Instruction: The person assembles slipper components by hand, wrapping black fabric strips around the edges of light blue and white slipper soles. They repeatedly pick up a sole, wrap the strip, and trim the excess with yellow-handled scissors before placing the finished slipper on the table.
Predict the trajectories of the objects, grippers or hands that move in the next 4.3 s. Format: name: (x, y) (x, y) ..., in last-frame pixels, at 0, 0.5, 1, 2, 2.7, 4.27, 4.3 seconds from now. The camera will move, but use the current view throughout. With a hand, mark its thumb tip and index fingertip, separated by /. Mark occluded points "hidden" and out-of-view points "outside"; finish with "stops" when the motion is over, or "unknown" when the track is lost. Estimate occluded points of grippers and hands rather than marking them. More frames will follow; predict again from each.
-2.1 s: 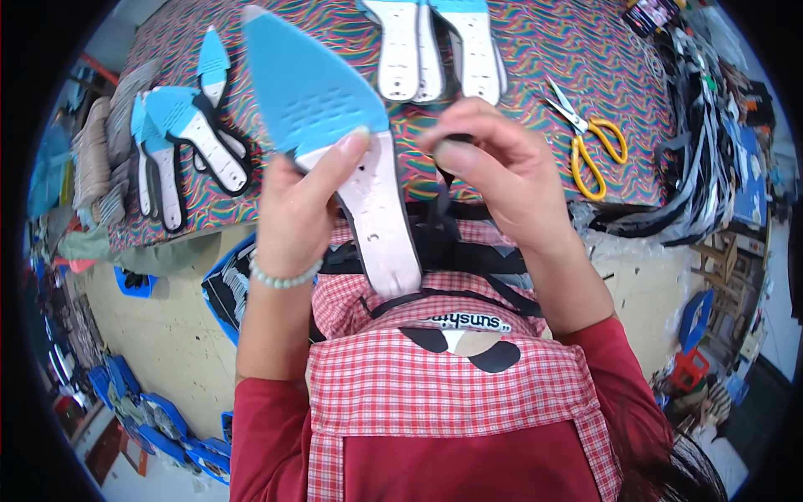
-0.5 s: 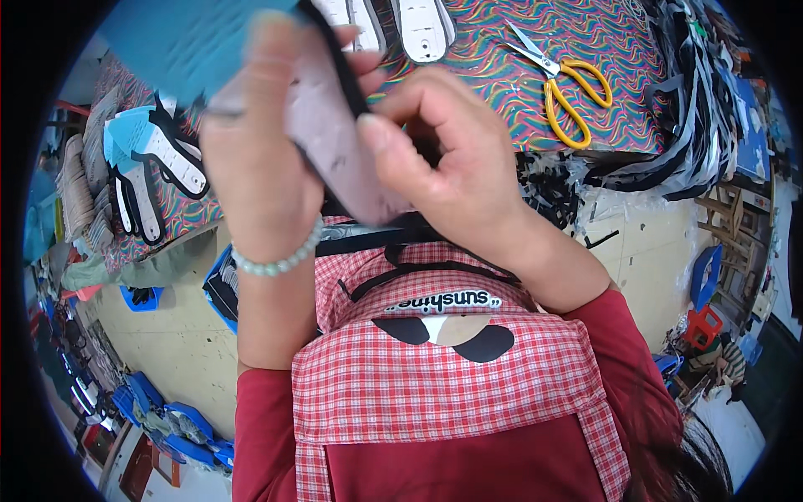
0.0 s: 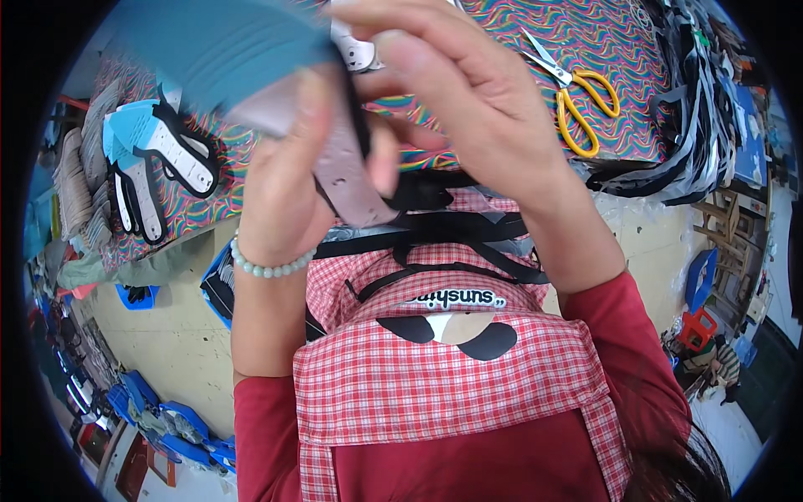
yellow-handled scissors: (568, 84) (568, 84) (568, 84) (568, 84) (568, 84) (507, 225) (501, 227)
blue and white slipper sole: (289, 100) (235, 153) (352, 147) (317, 154) (329, 146) (320, 121) (320, 121)
black fabric strip: (408, 191) (400, 145) (404, 105) (415, 134) (452, 161) (426, 99) (426, 99)
left hand: (297, 74)/(386, 83) (173, 105)/(215, 90) (364, 163)/(373, 114) (246, 90)/(358, 79) (306, 64)/(381, 74) (335, 79)/(386, 64) (332, 77)/(386, 63)
right hand: (370, 93)/(356, 37) (390, 201)/(399, 134) (453, 128)/(424, 50) (424, 171)/(425, 138) (403, 170)/(427, 144) (500, 230)/(503, 146) (481, 246)/(480, 154)

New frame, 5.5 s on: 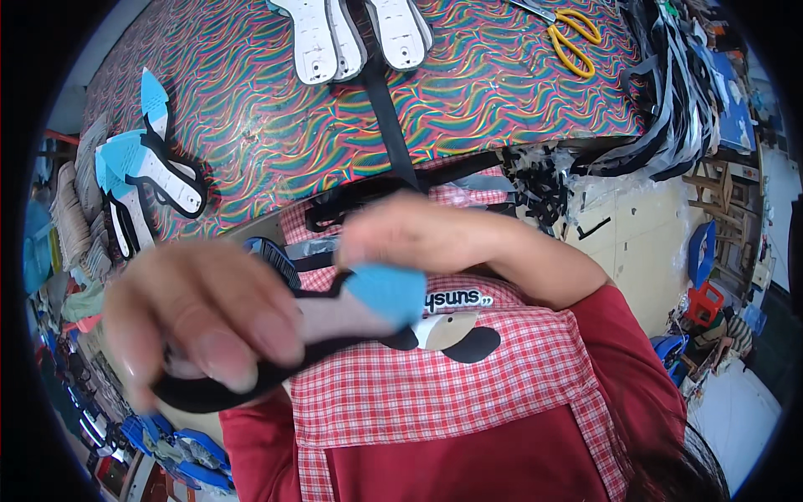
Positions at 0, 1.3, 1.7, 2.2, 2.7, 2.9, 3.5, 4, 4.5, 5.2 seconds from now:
blue and white slipper sole: (314, 320) (138, 135) stops
blue and white slipper sole: (310, 28) (332, 19) (262, 147) (295, 162) (301, 155) (239, 167) (258, 108) (220, 143) (254, 129) (311, 158)
black fabric strip: (391, 132) (341, 88) (387, 172) (382, 175) (387, 177) (300, 126) (351, 139) (337, 156) (366, 119) (380, 93)
left hand: (141, 394)/(117, 241) outside/(264, 24) (294, 133)/(292, 96) (310, 144)/(304, 119) (310, 120)/(323, 71) (185, 133)/(251, 57) (330, 101)/(337, 63) (250, 98)/(321, 103) (217, 84)/(269, 65) (312, 148)/(326, 107)
right hand: (356, 227)/(358, 228) (358, 95)/(342, 83) (370, 144)/(359, 135) (354, 144)/(357, 123) (350, 141)/(346, 135) (332, 131)/(318, 149) (368, 154)/(373, 133) (370, 138)/(356, 84) (356, 159)/(355, 118) (407, 99)/(387, 68)

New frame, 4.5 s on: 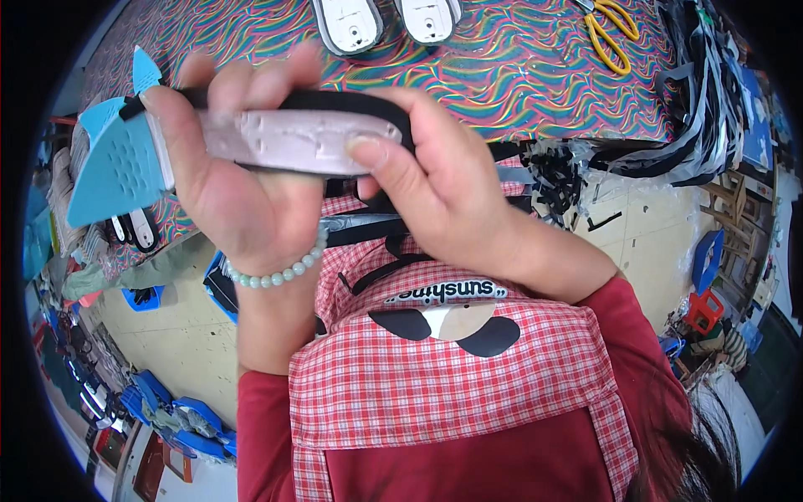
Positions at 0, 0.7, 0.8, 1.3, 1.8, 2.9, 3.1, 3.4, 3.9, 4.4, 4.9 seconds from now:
yellow-handled scissors: (601, 23) (601, 23) (601, 23) (601, 23) (601, 23) (593, 45) (597, 61) (521, 208) (551, 84) (594, 38) (594, 38)
blue and white slipper sole: (213, 141) (297, 169) (292, 159) (290, 169) (286, 182) hidden (187, 158) (318, 101) (312, 83) (312, 195) (81, 157)
black fabric strip: (370, 108) (393, 73) (355, 96) (345, 154) (379, 159) (251, 138) (291, 141) (410, 61) (471, 72) (471, 72) (399, 102)
left hand: (179, 76)/(244, 44) (296, 156)/(319, 92) (264, 130)/(293, 56) (211, 119)/(300, 83) (279, 123)/(324, 123) (53, 291)/(53, 259) (154, 149)/(187, 103) (313, 59)/(365, 42) (336, 60)/(372, 48) (99, 167)/(202, 6) (147, 180)/(130, 114)
right hand: (359, 154)/(359, 102) (427, 89)/(400, 45) (379, 115)/(369, 84) (375, 176)/(381, 155) (396, 160)/(385, 156) (594, 56)/(602, 27) (602, 73)/(613, 49) (500, 243)/(499, 137) (544, 111)/(562, 53) (400, 170)/(417, 163) (505, 81)/(490, 58)

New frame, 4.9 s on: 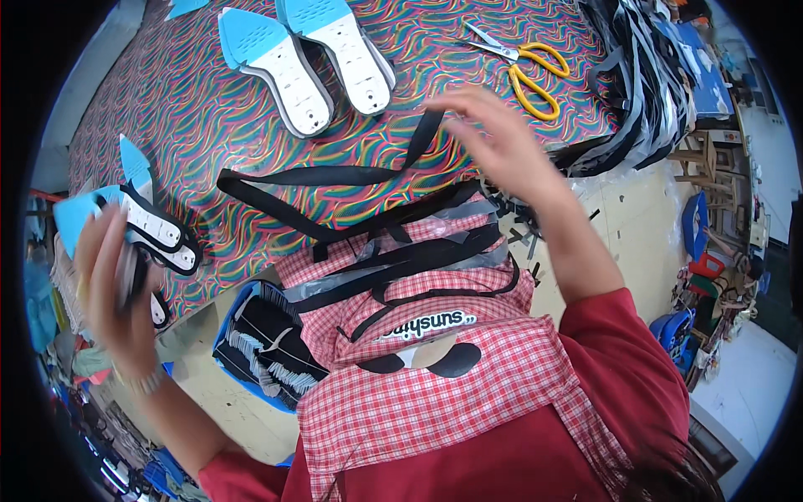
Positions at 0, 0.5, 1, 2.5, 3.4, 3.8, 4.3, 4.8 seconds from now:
blue and white slipper sole: (103, 245) (147, 191) stops
blue and white slipper sole: (276, 65) (276, 65) (276, 65) hidden (281, 217) (281, 220) (227, 235) (241, 169)
black fabric strip: (358, 176) (336, 183) (421, 274) (366, 197) (363, 224) (364, 234) (290, 218) (366, 213)
left hand: (161, 263)/(140, 208) (430, 175)/(414, 128) (398, 253)/(458, 248) unknown
right hand: (444, 133)/(427, 116) (421, 137)/(428, 128) (443, 204)/(367, 188) (352, 127)/(344, 119) (337, 182)/(331, 167) (329, 190)/(334, 172) (318, 206)/(306, 207) (332, 211)/(347, 191)

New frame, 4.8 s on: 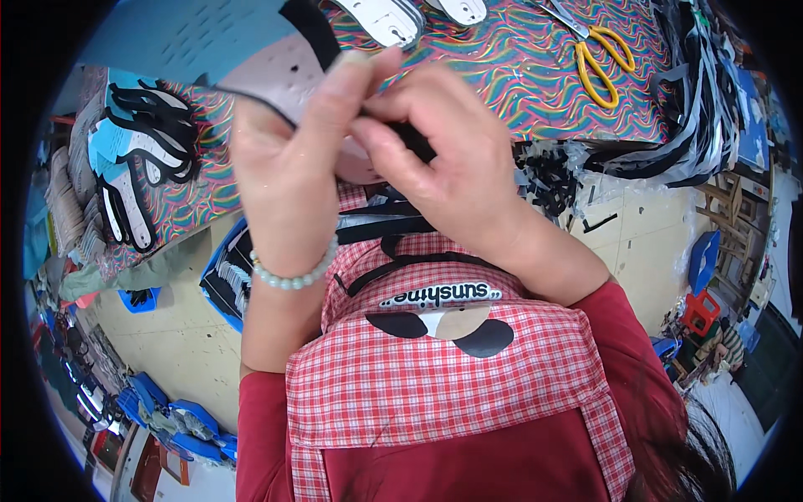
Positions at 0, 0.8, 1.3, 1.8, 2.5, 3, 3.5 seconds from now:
blue and white slipper sole: (257, 69) (196, 166) (313, 145) (267, 153) (298, 166) (289, 168) (280, 138)
black fabric strip: (408, 138) (344, 129) (390, 90) (361, 72) (391, 162) (439, 228) (376, 173)
left hand: (329, 67)/(341, 38) (155, 111)/(189, 96) (281, 148)/(266, 108) (273, 137)/(319, 73) (214, 86)/(307, 71) (303, 113)/(340, 103) (268, 141)/(300, 128)
right hand: (360, 134)/(384, 113) (347, 151)/(345, 95) (400, 116)/(401, 76) (386, 97)/(370, 40) (364, 169)/(381, 144) (373, 164)/(374, 155) (430, 169)/(420, 105)

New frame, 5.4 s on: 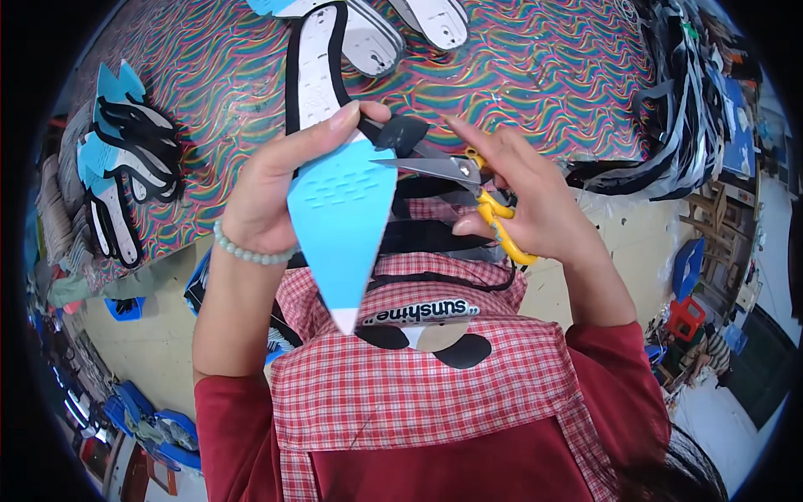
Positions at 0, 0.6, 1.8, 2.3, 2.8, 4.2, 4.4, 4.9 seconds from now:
yellow-handled scissors: (474, 182) (547, 100) (586, 54) stops
blue and white slipper sole: (331, 151) (293, 126) (138, 133) (145, 152) stops
blue and white slipper sole: (364, 38) (364, 38) (364, 38) outside (136, 49) (280, 198) (208, 239) (239, 123)
black fabric strip: (401, 134) (387, 123) (393, 168) (419, 152) (418, 145) (372, 204) (291, 172) (401, 190)
left hand: (339, 105)/(381, 109) (311, 99)/(344, 98) (186, 174)/(177, 130) (391, 87)/(381, 16) (155, 141)/(161, 43) (302, 148)/(314, 76) (150, 190)/(238, 75) (301, 109)/(294, 58)
right hand: (462, 235)/(460, 122) (538, 126)/(552, 76) (391, 104)/(415, 86) (417, 32)/(412, 22) (408, 40)/(406, 29) (349, 163)/(342, 152) (333, 176)/(313, 182) (340, 195)/(353, 171)

